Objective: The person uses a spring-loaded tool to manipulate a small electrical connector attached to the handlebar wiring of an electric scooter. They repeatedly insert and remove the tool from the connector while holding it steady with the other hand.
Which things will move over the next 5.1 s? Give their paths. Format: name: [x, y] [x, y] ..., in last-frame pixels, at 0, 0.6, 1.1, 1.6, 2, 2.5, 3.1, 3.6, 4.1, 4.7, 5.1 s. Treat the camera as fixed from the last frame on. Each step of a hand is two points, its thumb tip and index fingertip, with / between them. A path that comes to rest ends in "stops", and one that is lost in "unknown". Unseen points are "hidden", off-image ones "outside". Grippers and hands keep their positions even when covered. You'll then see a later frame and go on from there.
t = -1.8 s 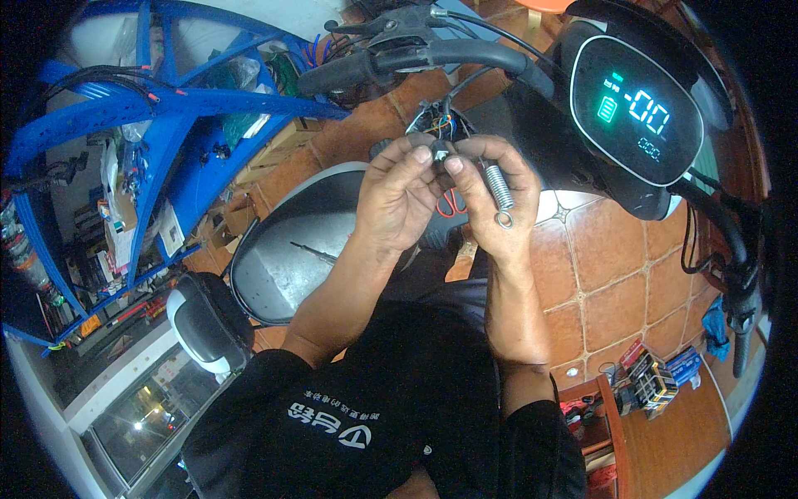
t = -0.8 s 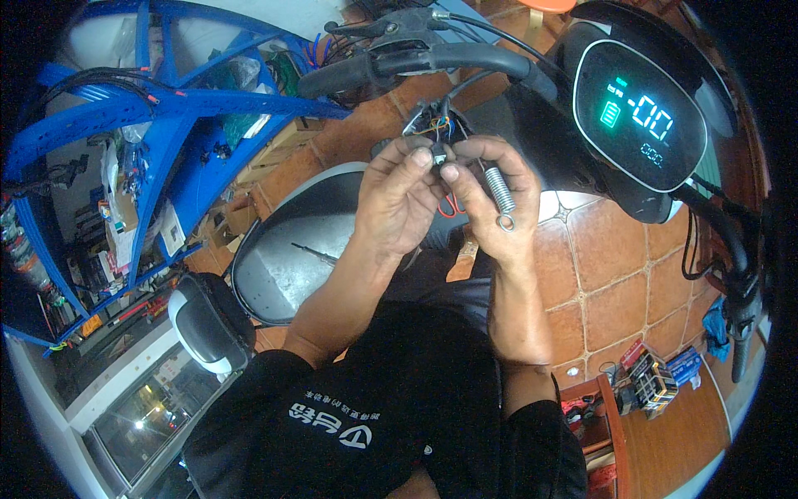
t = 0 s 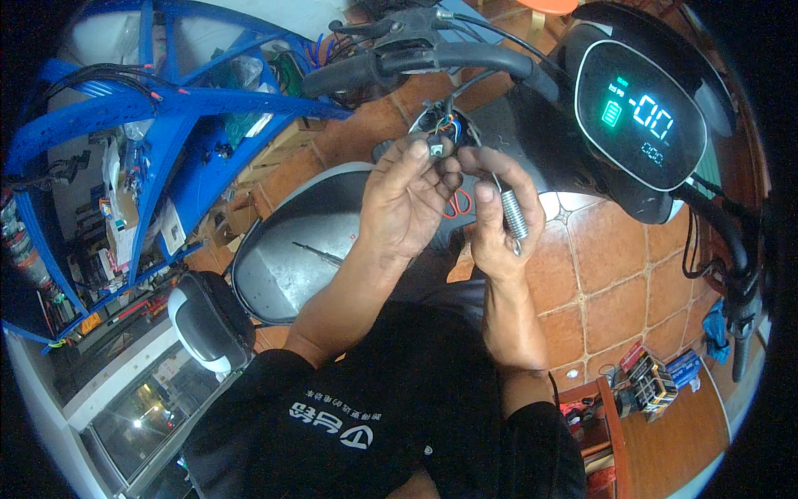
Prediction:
metal spring pick tool: [511, 210] [500, 220] [500, 219] [506, 220] [525, 223] [499, 167] [501, 163] [499, 166] [489, 174] stops
black wired switch connector: [435, 145] [435, 143] [435, 144] [437, 143] [439, 144] [448, 150] stops
small white plastic insert: [436, 150] [437, 148] [437, 149] [439, 148] [441, 149] [451, 157] stops
left hand: [412, 146]/[427, 141] [414, 141]/[430, 135] [414, 144]/[427, 138] [417, 143]/[433, 138] [419, 144]/[432, 139] [427, 151]/[438, 145] stops
right hand: [473, 183]/[478, 164] [460, 191]/[469, 177] [461, 187]/[468, 176] [465, 189]/[477, 180] [485, 191]/[493, 176] [457, 162]/[460, 152] [456, 166]/[463, 151] [457, 167]/[460, 157] [456, 166]/[463, 163] stops

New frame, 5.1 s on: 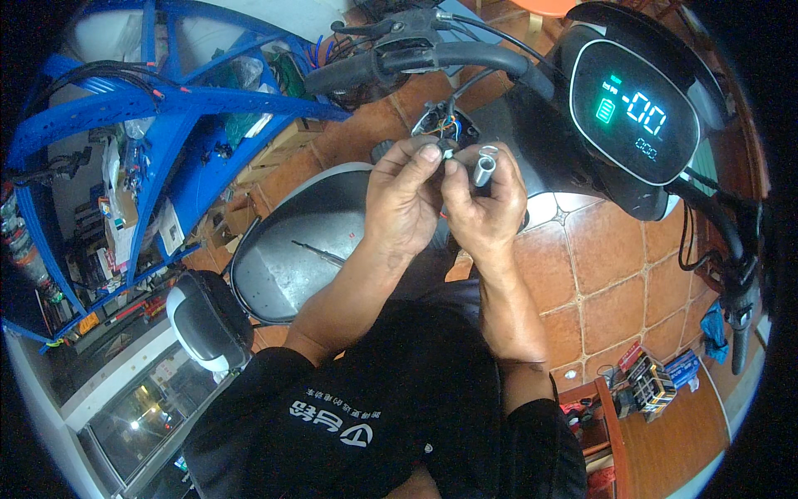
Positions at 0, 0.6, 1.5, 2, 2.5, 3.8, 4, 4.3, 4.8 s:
metal spring pick tool: [484, 171] [488, 173] [509, 166] [509, 171] [514, 169] [515, 170] [513, 179] [484, 212] [483, 212]
small white plastic insert: [448, 153] [453, 158] [474, 162] [473, 165] [478, 163] [474, 158] [471, 159] [436, 187] [435, 189]
left hand: [428, 150]/[433, 141] [426, 151]/[433, 141] [427, 153]/[428, 131] [423, 151]/[426, 128] [421, 146]/[428, 129] [448, 156]/[453, 145] [436, 147]/[444, 136] [414, 137]/[429, 133] [419, 146]/[436, 140]
right hand: [454, 160]/[464, 162] [454, 161]/[467, 164] [484, 167]/[478, 159] [482, 171]/[479, 162] [486, 167]/[487, 159] [475, 164]/[480, 155] [468, 170]/[475, 163] [444, 196]/[450, 186] [442, 199]/[445, 186]

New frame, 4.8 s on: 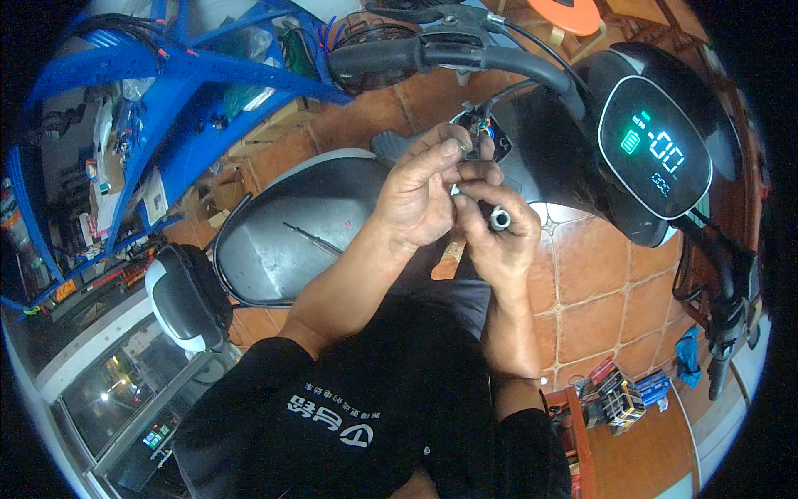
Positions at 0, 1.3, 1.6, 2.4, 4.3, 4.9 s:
metal spring pick tool: [499, 220] [528, 175] [522, 174] [519, 175] [545, 179] [545, 179]
black wired switch connector: [466, 148] [481, 147] [480, 146] [479, 147] [502, 160] [503, 170]
small white plastic insert: [454, 190] hidden hidden hidden [513, 165] [515, 171]
left hand: [448, 144]/[465, 140] [465, 146]/[477, 144] [468, 143]/[477, 140] [465, 146]/[474, 145] [490, 161]/[494, 153] [496, 168]/[498, 161]
right hand: [459, 201]/[465, 188] [487, 158]/[495, 148] [486, 156]/[496, 145] [484, 158]/[494, 150] [524, 174]/[511, 161] [528, 178]/[515, 168]

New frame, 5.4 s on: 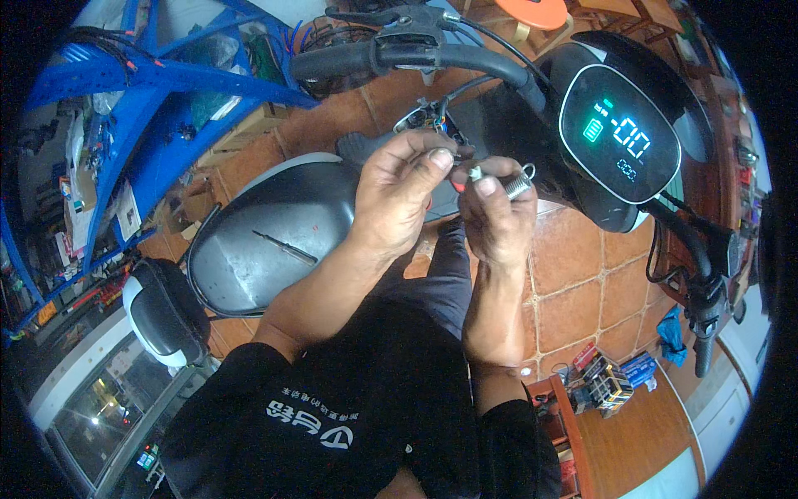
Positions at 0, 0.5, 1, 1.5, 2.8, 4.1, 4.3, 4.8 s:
metal spring pick tool: [516, 186] [463, 201] [461, 204] [458, 204] [473, 224] [509, 192] [511, 190] [512, 186]
black wired switch connector: [458, 156] [440, 145] [440, 148] [444, 152] [440, 147] [460, 168] [461, 169] [460, 162]
small white plastic insert: [475, 173] [423, 183] [419, 187] [418, 191] [431, 197] [472, 174] stops
left hand: [444, 157]/[451, 148] [418, 136]/[432, 143] [417, 140]/[429, 145] [422, 146]/[438, 146] [419, 144]/[433, 139] [448, 165]/[454, 154] stops
right hand: [478, 180]/[472, 168] [430, 195]/[438, 179] [426, 200]/[432, 182] [426, 199]/[430, 178] [428, 206]/[445, 199] [454, 183]/[476, 165] stops

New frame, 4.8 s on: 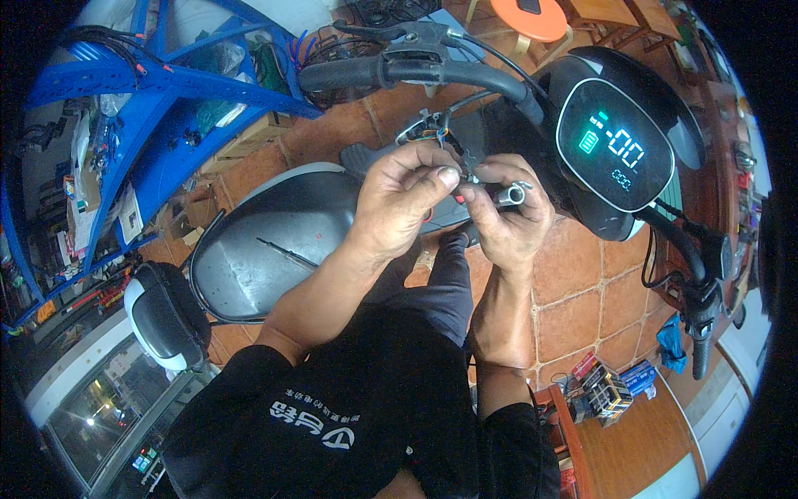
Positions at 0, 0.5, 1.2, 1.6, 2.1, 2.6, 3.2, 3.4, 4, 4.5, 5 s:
metal spring pick tool: [510, 196] [510, 194] [506, 198] [509, 193] [509, 191] [510, 191] [510, 191] [511, 191] [509, 190] [521, 196] [537, 212]
black wired switch connector: [461, 173] [462, 171] [459, 169] [458, 169] [460, 167] [462, 168] [431, 147] [428, 141] [445, 160] [453, 165] [455, 178]
small white plastic insert: [473, 178] [472, 178] [465, 176] [465, 173] [467, 173] [468, 173] [472, 175] [474, 174] [471, 173] [485, 179] [504, 199]
left hand: [448, 175]/[454, 167] [451, 172]/[455, 167] [444, 170]/[450, 166] [441, 169]/[449, 162] [447, 167]/[454, 158] [447, 168]/[455, 163] [413, 147]/[429, 132] [418, 140]/[426, 122] [435, 161]/[442, 142] [439, 168]/[445, 150] [441, 181]/[449, 162]
right hand: [458, 189]/[480, 174] [460, 188]/[481, 172] [463, 189]/[472, 169] [465, 182]/[476, 173] [466, 183]/[472, 176] [468, 183]/[473, 176] [471, 184]/[475, 177] [474, 182]/[478, 176] [473, 180]/[475, 175] [489, 186]/[486, 182] [507, 206]/[506, 201]

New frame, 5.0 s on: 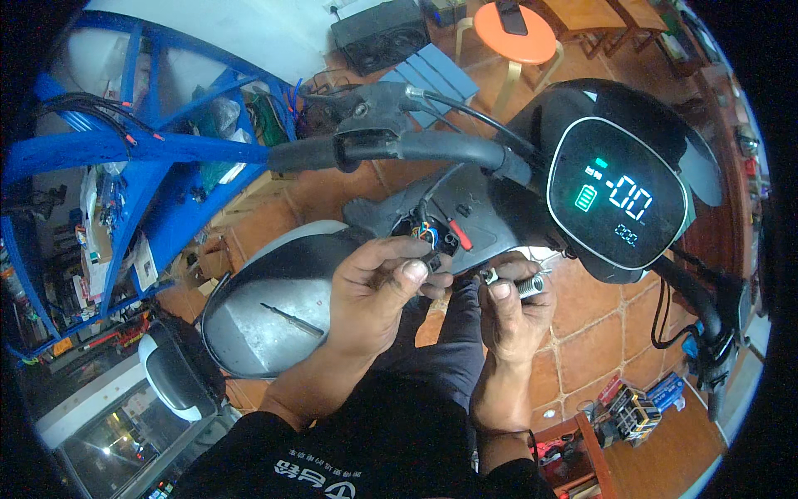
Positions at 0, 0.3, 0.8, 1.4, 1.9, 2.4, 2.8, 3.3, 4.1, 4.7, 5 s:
metal spring pick tool: [527, 287] [519, 287] [506, 280] [493, 278] [500, 275] [507, 260] [518, 265] [496, 286] [480, 282] stops
small white plastic insert: [490, 276] [478, 277] [461, 267] [447, 266] [455, 264] [487, 249] [476, 250] [453, 257] [444, 254] stops
right hand: [492, 284]/[493, 276] [479, 286]/[483, 278] [465, 276]/[469, 266] [449, 272]/[458, 265] [456, 271]/[462, 265] [500, 255]/[489, 252] [481, 261]/[480, 250] [461, 262]/[469, 255] [452, 263]/[457, 255] stops

